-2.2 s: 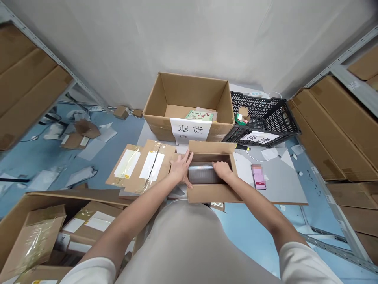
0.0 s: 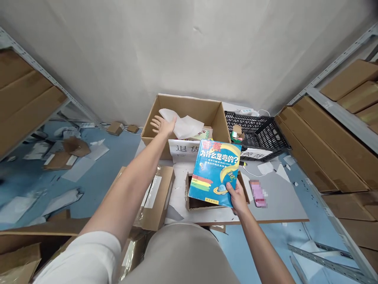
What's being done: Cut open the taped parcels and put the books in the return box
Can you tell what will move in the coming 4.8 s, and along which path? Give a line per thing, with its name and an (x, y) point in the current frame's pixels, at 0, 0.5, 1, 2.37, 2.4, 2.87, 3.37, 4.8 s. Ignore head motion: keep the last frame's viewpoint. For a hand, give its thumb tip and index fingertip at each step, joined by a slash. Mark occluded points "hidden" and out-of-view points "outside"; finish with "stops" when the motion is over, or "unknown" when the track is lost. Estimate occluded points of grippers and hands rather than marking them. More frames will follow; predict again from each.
blue children's book: (215, 174) (210, 178) (198, 181) (192, 175) (190, 172) (198, 178) (198, 172) (198, 137)
white translucent wrapping sheet: (183, 125) (191, 137) stops
left hand: (176, 119)/(156, 116) (188, 191)/(191, 185) (175, 205)/(195, 191) (191, 195)/(199, 195) (191, 194)/(200, 194) (173, 197)/(179, 194) (179, 193)/(182, 190) (194, 210)/(191, 198)
right hand: (229, 181)/(227, 171) (235, 174)/(215, 172) (223, 155)/(220, 153) (207, 148)/(206, 151) (207, 147)/(206, 152) (209, 146)/(211, 151) (214, 157)/(210, 156) unknown

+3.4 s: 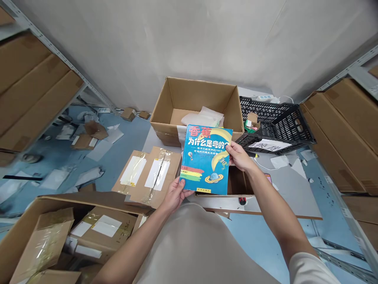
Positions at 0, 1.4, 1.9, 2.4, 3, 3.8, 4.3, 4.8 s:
open cardboard parcel box: (236, 182) (225, 178) (216, 184) (261, 208) outside (238, 236) stops
blue children's book: (206, 160) (208, 124) stops
taped cardboard parcel with white labels: (158, 176) (158, 176) (158, 176) (158, 176) (158, 176) (158, 176) (161, 177) (211, 176)
left hand: (186, 180)/(189, 177) (200, 196)/(197, 185) (198, 198)/(190, 182) (225, 218)/(223, 189) (248, 262)/(257, 243) (195, 189)/(186, 175) (148, 197)/(153, 191) (191, 174)/(190, 168)

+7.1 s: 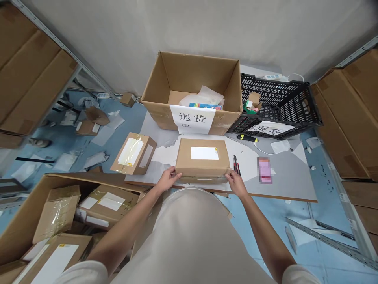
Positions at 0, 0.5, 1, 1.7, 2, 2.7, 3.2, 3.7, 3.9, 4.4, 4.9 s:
red and black utility knife: (237, 166) (237, 166) (237, 166) (237, 166) (237, 166) (237, 166) (237, 166) (217, 149) (189, 160) (181, 160) (198, 162)
left hand: (182, 173)/(181, 172) (179, 157)/(179, 164) (181, 176)/(182, 166) (182, 156)/(184, 156) (182, 176)/(182, 166) (184, 167)/(182, 169) (182, 167)/(176, 156) (189, 175)/(194, 171) stops
right hand: (226, 174)/(224, 174) (225, 162)/(222, 165) (221, 182)/(221, 172) (226, 159)/(224, 164) (223, 179)/(223, 170) (228, 165)/(224, 171) (235, 173)/(239, 171) (220, 157)/(218, 147) (200, 165)/(191, 157) (206, 162)/(191, 157) (218, 164)/(204, 160)

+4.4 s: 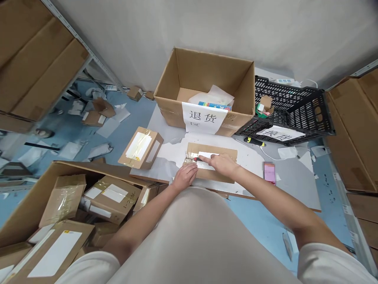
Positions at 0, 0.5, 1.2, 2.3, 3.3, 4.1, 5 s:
red and black utility knife: (202, 159) (218, 162) (274, 176) (277, 177) (257, 195) (257, 185) (233, 184)
left hand: (195, 174)/(200, 170) (195, 174)/(200, 170) (204, 178)/(198, 151) (202, 181)/(197, 150) (204, 181)/(196, 151) (189, 146)/(191, 144) (205, 132)/(208, 127)
right hand: (214, 162)/(199, 156) (226, 165)/(212, 160) (251, 182)/(250, 171) (253, 186)/(245, 175) (244, 198)/(241, 185) (243, 181)/(240, 177) (226, 190)/(222, 189)

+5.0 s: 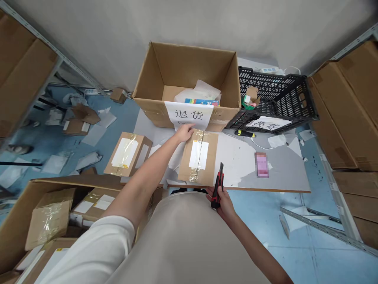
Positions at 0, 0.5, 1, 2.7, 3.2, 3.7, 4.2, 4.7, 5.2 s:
red and black utility knife: (218, 187) (227, 155) (230, 175) (227, 162) (232, 160) (228, 159) (224, 169) (229, 159) (198, 158)
left hand: (193, 130)/(196, 125) (168, 165)/(165, 163) (190, 181)/(183, 151) (170, 169)/(167, 157) (176, 160)/(176, 159) (175, 154)/(175, 157) (176, 180)/(177, 176) (173, 162)/(175, 164) (186, 173)/(189, 166)
right hand: (220, 187)/(216, 186) (228, 157)/(226, 156) (232, 178)/(230, 179) (226, 166)/(225, 163) (232, 164)/(230, 163) (227, 161)/(225, 161) (223, 172)/(221, 171) (229, 163)/(227, 162) (205, 162)/(203, 157)

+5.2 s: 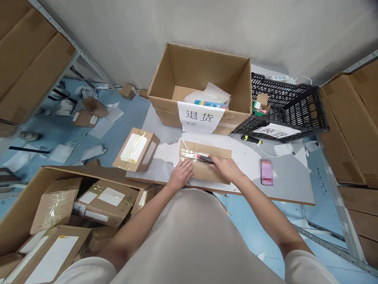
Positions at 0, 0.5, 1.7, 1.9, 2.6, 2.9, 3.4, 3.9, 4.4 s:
red and black utility knife: (205, 159) (196, 158) (243, 176) (245, 176) (245, 171) (242, 175) (240, 182) (242, 193) (234, 190)
right hand: (212, 164)/(210, 160) (205, 160)/(202, 159) (248, 180)/(244, 178) (249, 180)/(245, 178) (248, 176)/(243, 172) (245, 178)/(239, 174) (242, 185)/(236, 181) (244, 194)/(239, 188) (238, 191)/(235, 189)

